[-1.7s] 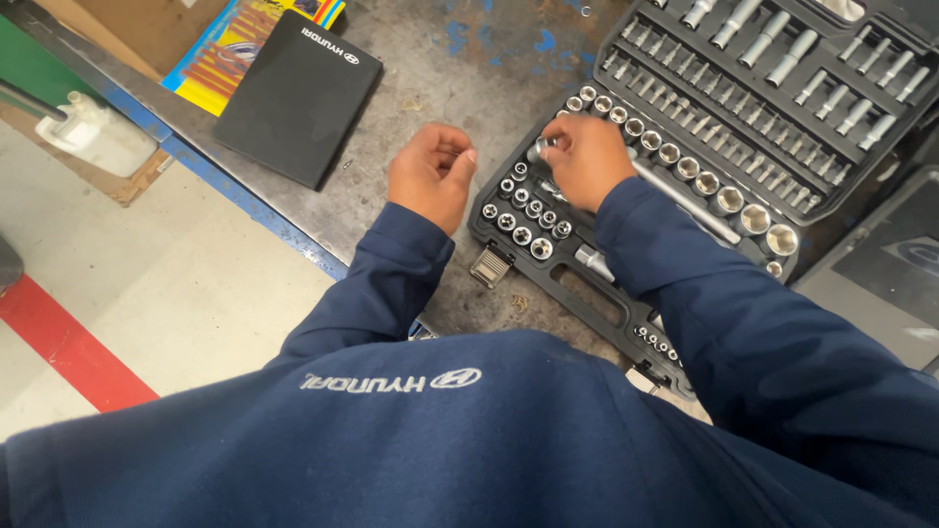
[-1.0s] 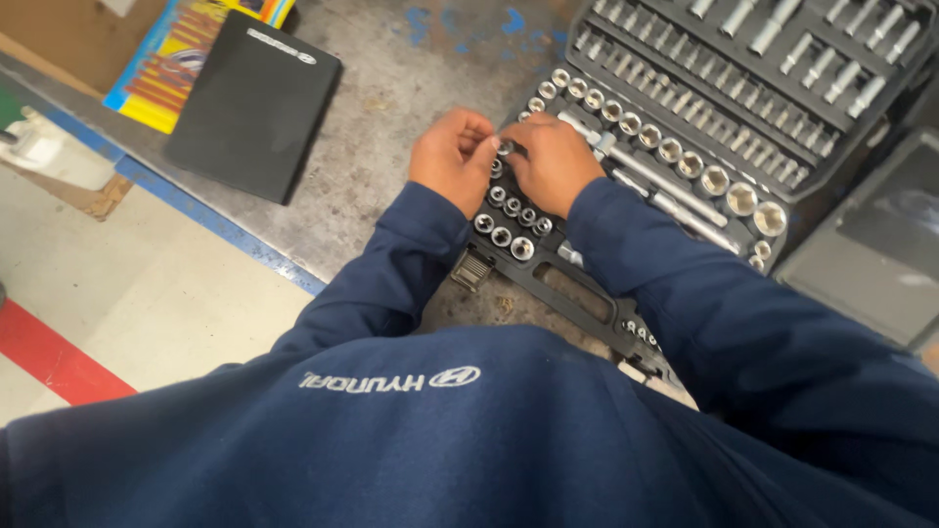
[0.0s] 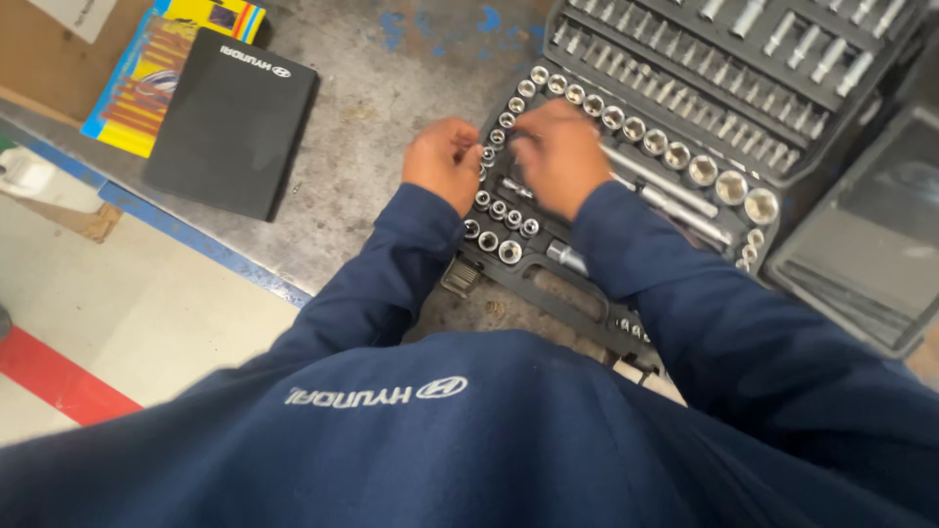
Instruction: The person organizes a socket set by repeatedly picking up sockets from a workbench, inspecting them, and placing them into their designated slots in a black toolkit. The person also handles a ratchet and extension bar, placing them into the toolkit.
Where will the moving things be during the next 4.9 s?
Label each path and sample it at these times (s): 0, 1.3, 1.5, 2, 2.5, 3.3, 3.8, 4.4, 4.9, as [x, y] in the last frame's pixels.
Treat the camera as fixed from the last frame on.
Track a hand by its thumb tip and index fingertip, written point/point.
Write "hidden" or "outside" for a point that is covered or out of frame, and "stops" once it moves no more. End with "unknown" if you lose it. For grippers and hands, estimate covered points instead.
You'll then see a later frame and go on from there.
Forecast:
chrome socket: [538, 75] [559, 41] hidden hidden hidden [529, 151] hidden hidden hidden
chrome socket: [556, 84] hidden hidden hidden [608, 71] [559, 111] hidden hidden hidden
chrome socket: [574, 94] [686, 62] hidden hidden hidden hidden hidden hidden hidden
chrome socket: [593, 106] [593, 106] hidden hidden hidden hidden [694, 99] hidden hidden
chrome socket: [613, 117] [613, 117] hidden hidden hidden [642, 114] [675, 64] [483, 106] [443, 112]
left hand: [485, 151]/[481, 139] [587, 16]/[579, 8] [599, 79]/[603, 34] [591, 91]/[594, 75] [598, 59]/[578, 70] [544, 75]/[574, 95] [433, 115]/[433, 113] [441, 135]/[437, 123] [406, 141]/[405, 131]
right hand: [525, 148]/[524, 133] [699, 6]/[677, 37] [611, 98]/[627, 88] [618, 105]/[623, 93] [618, 93]/[629, 75] [638, 125]/[648, 88] [692, 49]/[662, 71] [456, 71]/[454, 92] [445, 114]/[451, 92]

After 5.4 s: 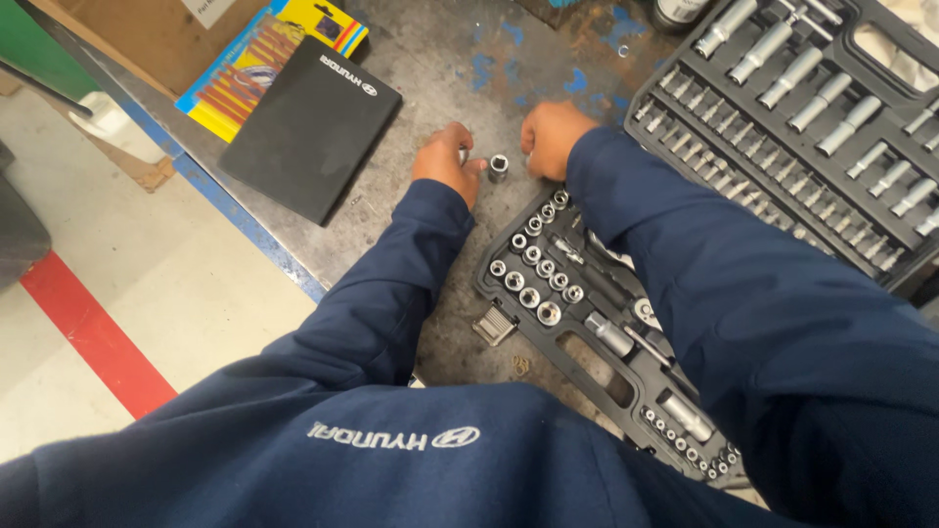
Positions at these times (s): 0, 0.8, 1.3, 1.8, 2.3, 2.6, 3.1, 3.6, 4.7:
medium chrome socket: hidden hidden hidden [712, 198] [818, 208] [845, 236] [889, 281] [931, 325] hidden
medium chrome socket: hidden hidden hidden hidden [756, 260] hidden hidden hidden [644, 308]
medium chrome socket: hidden hidden hidden hidden [776, 280] [818, 285] [899, 296] outside hidden
large chrome socket: hidden hidden hidden hidden [794, 281] [794, 281] [794, 281] [794, 281] [675, 255]
left hand: [482, 161]/[466, 145] [459, 160]/[443, 124] [448, 125]/[432, 107] [476, 126]/[463, 107] [614, 154]/[606, 143] [732, 234]/[746, 215] [751, 219]/[763, 190] [772, 229]/[769, 199] [661, 267]/[666, 288]
right hand: [531, 164]/[528, 147] [564, 141]/[547, 124] [663, 137]/[671, 110] [700, 225]/[708, 201] [842, 193]/[818, 184] [770, 248]/[791, 230] [769, 246]/[802, 237] outside [869, 324]/[846, 327]

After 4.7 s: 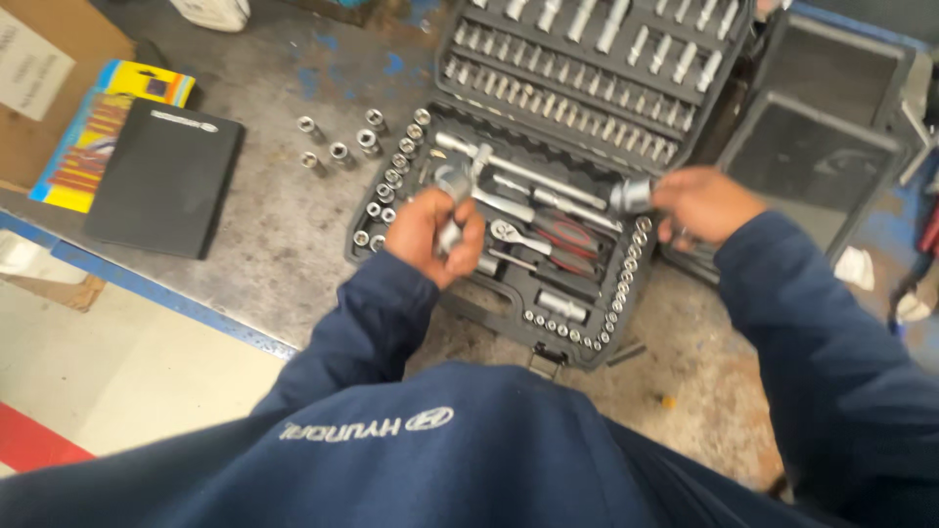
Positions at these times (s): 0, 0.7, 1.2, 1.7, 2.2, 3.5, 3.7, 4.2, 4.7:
medium chrome socket: hidden hidden hidden hidden hidden hidden [391, 84] [369, 88] [344, 93]
medium chrome socket: [448, 235] [423, 304] [355, 296] hidden hidden [294, 152] [295, 153] [301, 159] [301, 159]
large chrome socket: [452, 182] [422, 254] [351, 247] [300, 227] [318, 195] [333, 214] stops
largest chrome socket: [632, 195] [608, 198] [577, 161] [541, 116] [312, 125] [353, 142] stops
left hand: [448, 196]/[458, 212] [420, 272]/[425, 286] [338, 267]/[348, 285] [269, 224]/[273, 235] [289, 188]/[282, 218] [275, 150]/[266, 142] [278, 152]/[266, 136] [251, 167]/[229, 150] [248, 184]/[236, 169]
right hand: [651, 191]/[642, 201] [624, 195]/[636, 212] [626, 205]/[652, 208] [536, 102]/[550, 92] [275, 121]/[279, 115] [326, 86]/[347, 95] [332, 46]/[337, 67] [345, 99]/[338, 80] [322, 101]/[311, 85]

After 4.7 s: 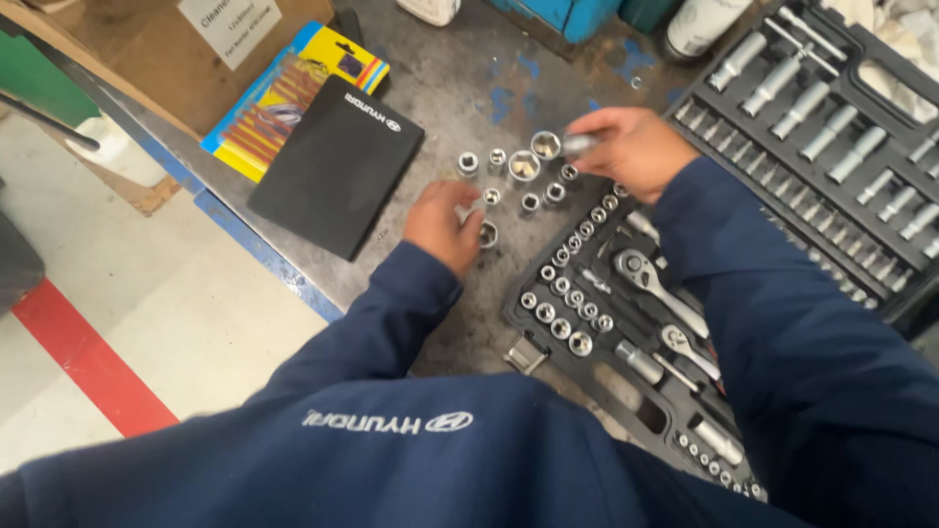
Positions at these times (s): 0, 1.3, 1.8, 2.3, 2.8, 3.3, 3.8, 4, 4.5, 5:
medium chrome socket: [578, 144] [523, 218] stops
large chrome socket: [544, 145] [555, 151] [615, 223] [642, 367] [896, 447] [876, 414] [844, 386] [859, 420] [871, 435] [871, 435]
largest chrome socket: [524, 166] [524, 166] [524, 166] [524, 166] [524, 166] [524, 166] [524, 166] [524, 166] [535, 197] [554, 251]
left hand: [478, 218]/[474, 201] [476, 232]/[477, 213] [592, 238]/[585, 193] [611, 373]/[618, 334] [597, 402]/[598, 394] [589, 403]/[588, 401] [517, 319]/[513, 311] [522, 269]/[519, 250] [563, 204]/[566, 187] [548, 278]/[553, 245]
right hand: [581, 161]/[572, 138] [564, 169]/[558, 157] [625, 229]/[631, 206] [641, 398]/[659, 336] [885, 444]/[919, 424] [854, 412]/[868, 386] [821, 397]/[842, 390] [842, 400]/[859, 401] [752, 428]/[757, 415] [624, 378]/[628, 330]

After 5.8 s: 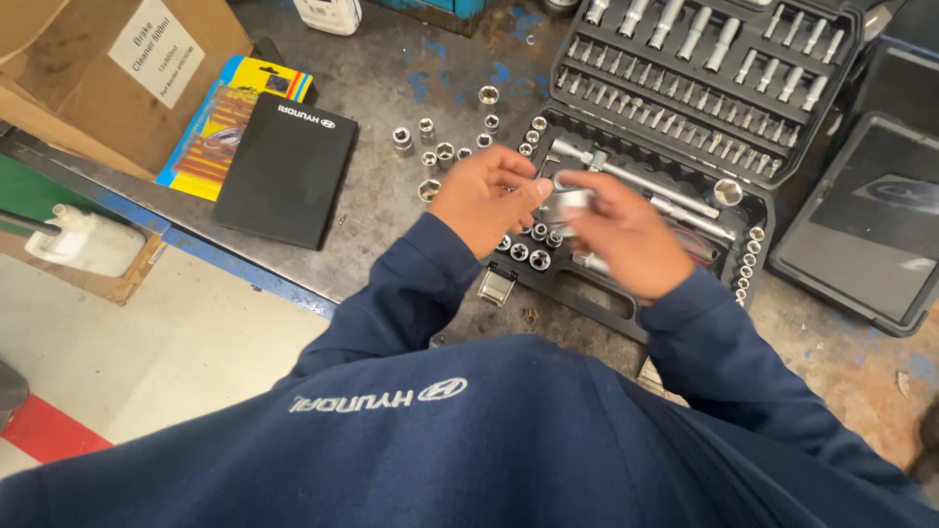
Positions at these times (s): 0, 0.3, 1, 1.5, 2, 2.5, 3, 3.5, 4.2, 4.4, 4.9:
chrome socket: [428, 160] [428, 160] [428, 160] [428, 160] [428, 160] [428, 160] [428, 160] [428, 160] [450, 176] [456, 180] [471, 191]
large chrome socket: [430, 191] [430, 191] [430, 191] [430, 191] [441, 170] [488, 119] [534, 165] [714, 173] [698, 184] stops
largest chrome socket: [569, 202] [783, 182] [776, 197] [766, 204] [754, 211] stops
left hand: [545, 192]/[534, 180] [531, 202]/[523, 198] [505, 193]/[500, 193] [414, 216]/[398, 200] [443, 173]/[441, 175] [483, 101]/[499, 113] [521, 158]/[538, 152] [490, 212]/[495, 210] [446, 168]/[445, 134] [457, 153]/[449, 133] [467, 143]/[486, 133]
right hand: [574, 219]/[566, 183] [758, 194]/[773, 200] [754, 217]/[770, 224] [705, 173]/[719, 172] [491, 216]/[496, 180] [495, 163]/[529, 102] [536, 181]/[532, 154] [707, 179]/[719, 176] [557, 168]/[565, 149] [528, 179]/[531, 161] [487, 175]/[487, 131]

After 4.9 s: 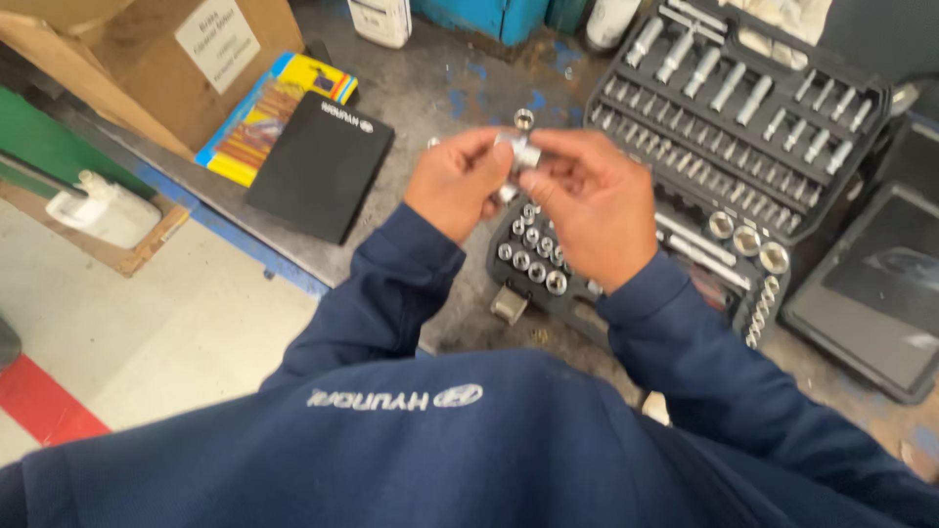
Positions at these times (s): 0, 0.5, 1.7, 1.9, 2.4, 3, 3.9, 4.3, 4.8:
chrome socket: [506, 191] [495, 197] hidden hidden hidden hidden [535, 151] [542, 147] [546, 162]
medium chrome socket: [521, 151] [524, 160] [595, 219] [703, 209] [681, 185] [663, 178] hidden hidden hidden
left hand: [507, 144]/[525, 136] [502, 133]/[518, 126] [565, 222]/[567, 210] [560, 239]/[562, 234] [550, 234]/[546, 238] [549, 232]/[544, 238] [522, 152]/[523, 130] [527, 148]/[522, 138] [533, 162]/[538, 160]
right hand: [526, 176]/[531, 133] [535, 178]/[543, 124] [588, 238]/[596, 220] [693, 216]/[695, 212] [679, 193]/[686, 187] [662, 189]/[666, 178] [544, 180]/[547, 150] [557, 176]/[560, 139] [561, 190]/[560, 155]

